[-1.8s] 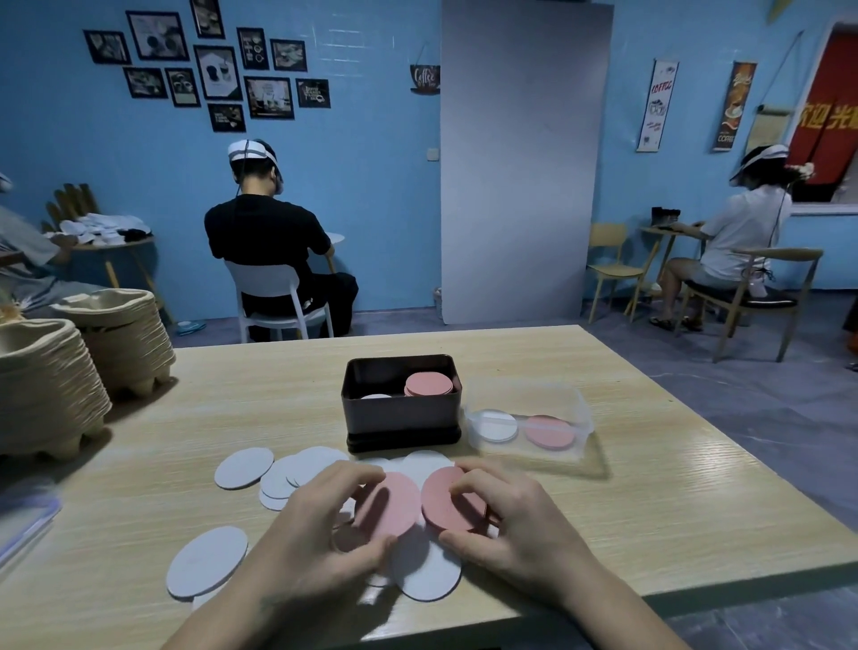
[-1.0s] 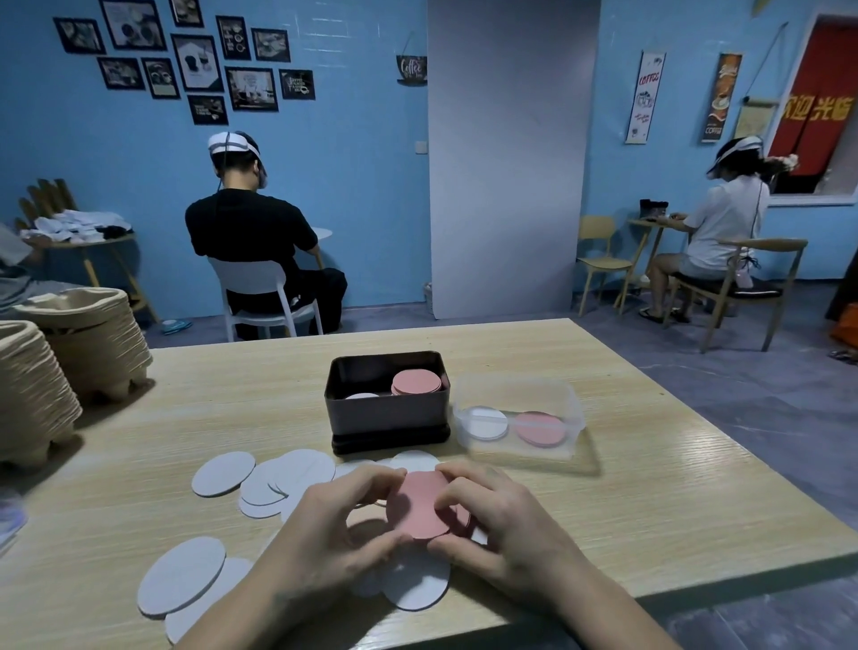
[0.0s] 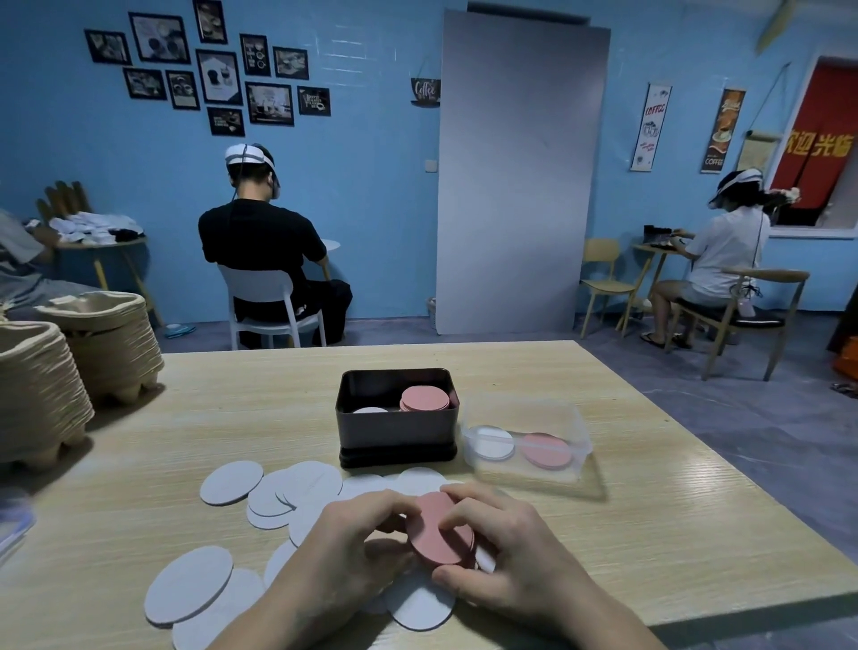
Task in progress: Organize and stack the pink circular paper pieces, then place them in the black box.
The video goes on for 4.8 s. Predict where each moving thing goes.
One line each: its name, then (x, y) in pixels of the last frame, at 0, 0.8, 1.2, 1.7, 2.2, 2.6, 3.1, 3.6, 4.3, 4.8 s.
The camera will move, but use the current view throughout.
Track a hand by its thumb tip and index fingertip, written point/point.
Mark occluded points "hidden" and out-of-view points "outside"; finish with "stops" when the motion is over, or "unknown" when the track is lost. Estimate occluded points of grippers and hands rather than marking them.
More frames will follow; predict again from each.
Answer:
stack of pink paper discs: (440, 528) (442, 442) (439, 378) (426, 396) stops
stack of pink paper discs: hidden (507, 525) (507, 525) (507, 525) (507, 525) (507, 525) (510, 524) (515, 513) (496, 503) (506, 504)
left hand: (408, 554)/(420, 521) (391, 457)/(396, 429) (383, 430)/(387, 407) (375, 439)/(379, 411) (380, 442)/(384, 413) (423, 463)/(432, 455) (489, 543)/(490, 486) (471, 530)/(475, 482) (487, 533)/(485, 479) (475, 525)/(483, 497)
right hand: (436, 572)/(446, 531) (435, 469)/(449, 446) (431, 391)/(446, 382) (407, 404)/(435, 395) (429, 388)/(438, 386) (495, 494)/(499, 497) (514, 558)/(515, 510) (519, 543)/(522, 505) (491, 544)/(495, 483) (503, 532)/(507, 500)

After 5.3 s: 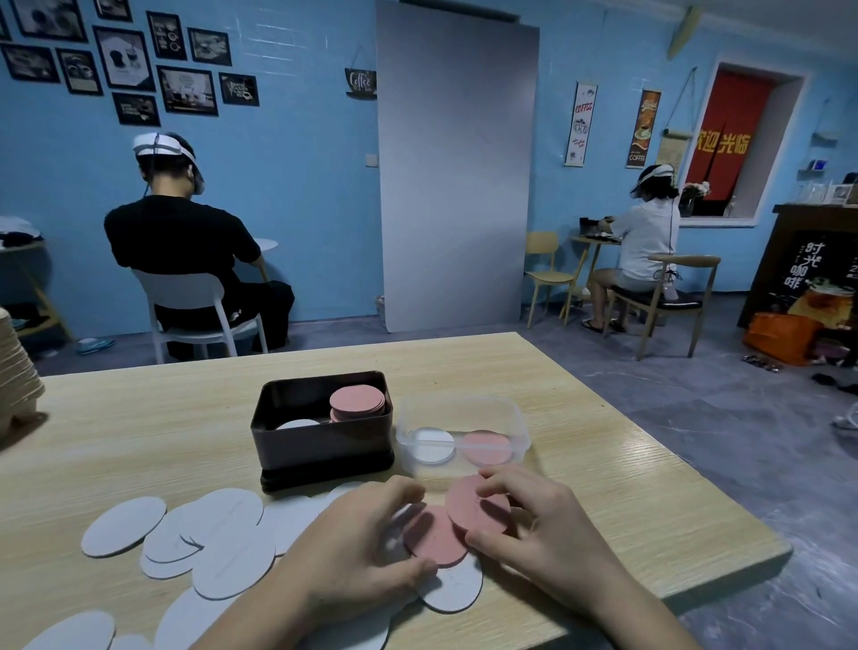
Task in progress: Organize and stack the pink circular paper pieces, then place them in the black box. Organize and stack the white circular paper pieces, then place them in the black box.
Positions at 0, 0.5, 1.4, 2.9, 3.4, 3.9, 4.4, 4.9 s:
stack of pink paper discs: (477, 505) (474, 510) (430, 508) (421, 489) (356, 384) (348, 395) stops
left hand: (434, 565)/(429, 492) (432, 554)/(433, 479) (417, 539)/(414, 483) (395, 505)/(404, 463) (254, 424)/(262, 416) (251, 437)/(261, 426) (206, 450)/(218, 441) (193, 530)/(221, 488)
right hand: (468, 536)/(477, 497) (464, 542)/(473, 499) (431, 550)/(434, 500) (410, 520)/(429, 492) (347, 398)/(368, 389) (339, 415)/(358, 397) (275, 443)/(287, 445) (250, 564)/(245, 524)

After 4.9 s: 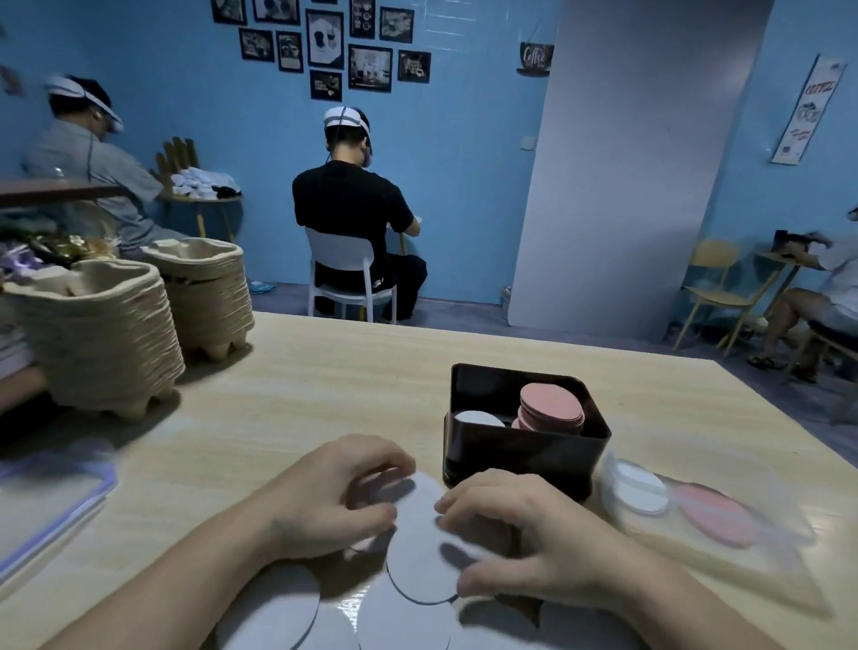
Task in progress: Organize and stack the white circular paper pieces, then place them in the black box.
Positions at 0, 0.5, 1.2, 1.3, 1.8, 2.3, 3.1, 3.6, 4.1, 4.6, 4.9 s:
stack of white paper discs: (428, 560) (429, 566) (465, 528) (462, 509) (444, 498) (445, 506) (461, 505) (467, 510) (461, 503) (448, 492) (449, 493)
left hand: (390, 509)/(414, 468) (385, 528)/(424, 472) (383, 503)/(396, 438) (399, 518)/(411, 447) (429, 528)/(439, 463) (425, 532)/(431, 482) (394, 528)/(406, 458) (387, 489)/(396, 467) (431, 522)/(419, 475) (416, 519)/(419, 467) (437, 522)/(435, 471)
right hand: (454, 575)/(444, 522) (452, 599)/(429, 523) (474, 561)/(483, 508) (466, 548)/(479, 493) (454, 534)/(467, 483) (445, 543)/(452, 511) (460, 543)/(469, 518) (463, 547)/(479, 521) (455, 533)/(447, 477) (454, 521)/(458, 499) (452, 527)/(460, 496)

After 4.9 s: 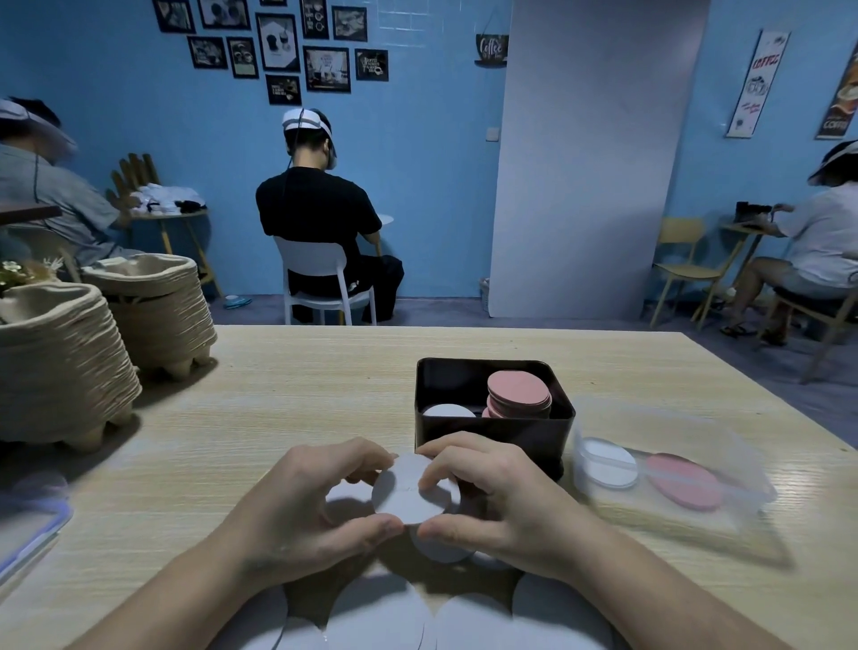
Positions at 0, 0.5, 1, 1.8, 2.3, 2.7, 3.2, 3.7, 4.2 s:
stack of white paper discs: (414, 489) (418, 488) (418, 493) (427, 495) (428, 491) (420, 474) (432, 460) (440, 477) (430, 478)
left hand: (402, 520)/(399, 468) (404, 522)/(403, 468) (405, 526)/(407, 468) (283, 510)/(308, 438) (371, 506)/(375, 432) (419, 503)/(415, 437) (413, 483)/(409, 455) (427, 517)/(426, 469) (420, 519)/(421, 471)
right hand: (418, 523)/(426, 491) (418, 528)/(431, 489) (415, 539)/(423, 496) (423, 540)/(433, 503) (422, 535)/(425, 472) (425, 506)/(435, 477) (437, 495)/(451, 469) (438, 519)/(453, 477) (434, 521)/(449, 482)

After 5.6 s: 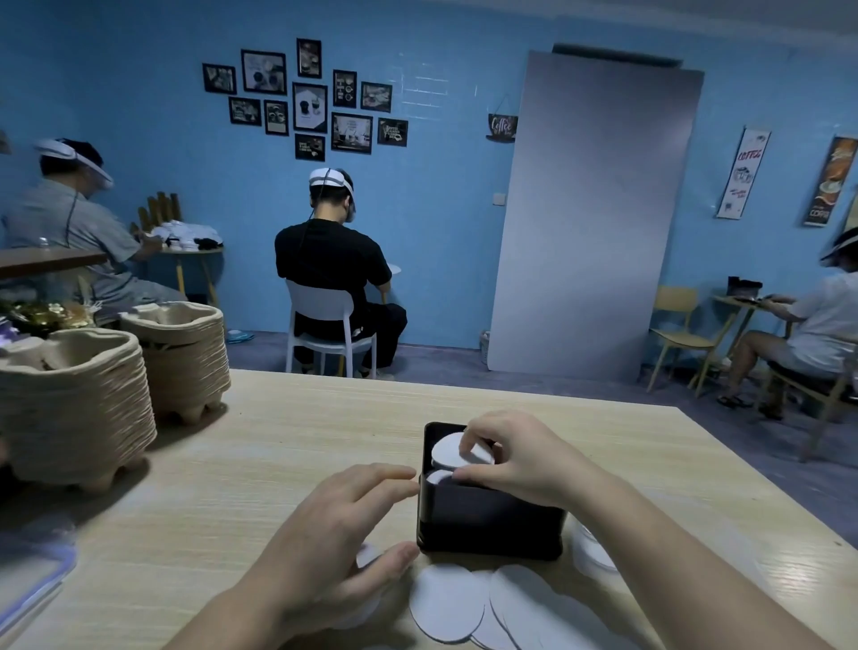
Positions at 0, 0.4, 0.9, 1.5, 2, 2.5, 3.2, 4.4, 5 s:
stack of white paper discs: (461, 452) (446, 473) (454, 476) stops
stack of white paper discs: (446, 602) (446, 602) (446, 602) (446, 607) (441, 604) (424, 581) (425, 563) (441, 582) (446, 584)
left hand: (414, 545)/(422, 491) (416, 551)/(423, 500) (386, 537)/(390, 515) (348, 612)/(366, 530) (364, 595)/(372, 541) (406, 620)/(383, 577) (407, 608)/(402, 568) (363, 630)/(390, 547) (362, 620)/(381, 534)
right hand: (455, 474)/(475, 459) (447, 480)/(464, 458) (468, 485)/(477, 485) outside/(462, 597) (442, 643)/(453, 590) (422, 622)/(424, 556) (438, 583)/(452, 571) (437, 632)/(448, 592) (442, 632)/(450, 589)

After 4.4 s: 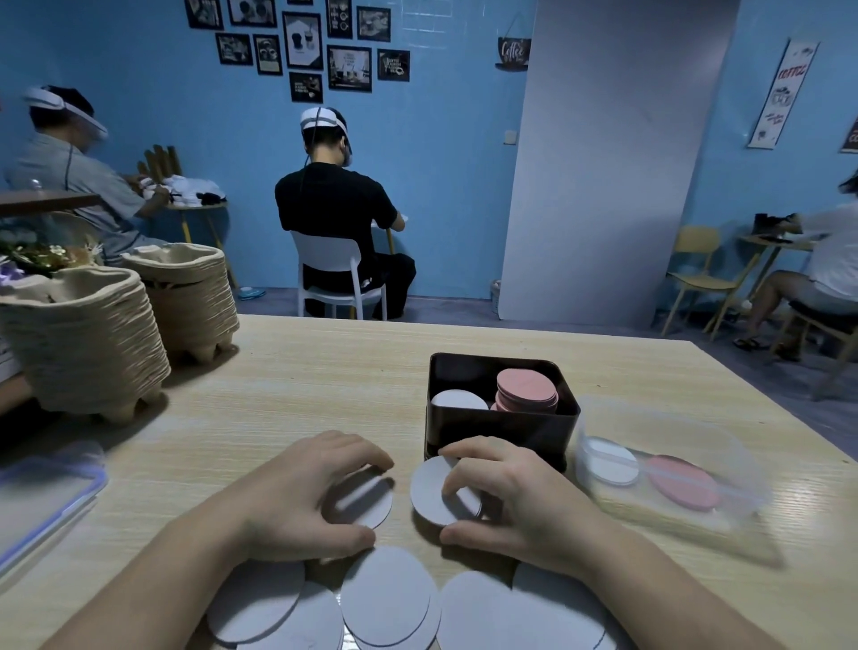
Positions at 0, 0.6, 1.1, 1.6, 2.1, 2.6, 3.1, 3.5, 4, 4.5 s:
stack of white paper discs: (445, 490) (450, 492) (448, 492) (432, 472) (440, 478) (443, 492) (477, 545) (457, 584) (463, 585) (464, 585)
white paper disc: hidden hidden hidden hidden hidden hidden (393, 589) (380, 598) (383, 600) (379, 567)
left hand: (373, 532)/(397, 462) (372, 524)/(388, 451) (394, 508)/(401, 455) (412, 509)/(411, 444) (412, 507)/(414, 459) (409, 507)/(416, 459) (393, 584)/(396, 537) (392, 638)/(394, 543) (381, 648)/(388, 551) (379, 617)/(364, 540)
right hand: (442, 533)/(452, 500) (447, 533)/(455, 498) (441, 535)/(443, 485) (438, 508)/(449, 487) (436, 522)/(442, 476) (438, 530)/(452, 500) (461, 608)/(469, 550) (438, 640)/(446, 573) (443, 632)/(453, 557) (442, 636)/(449, 553)

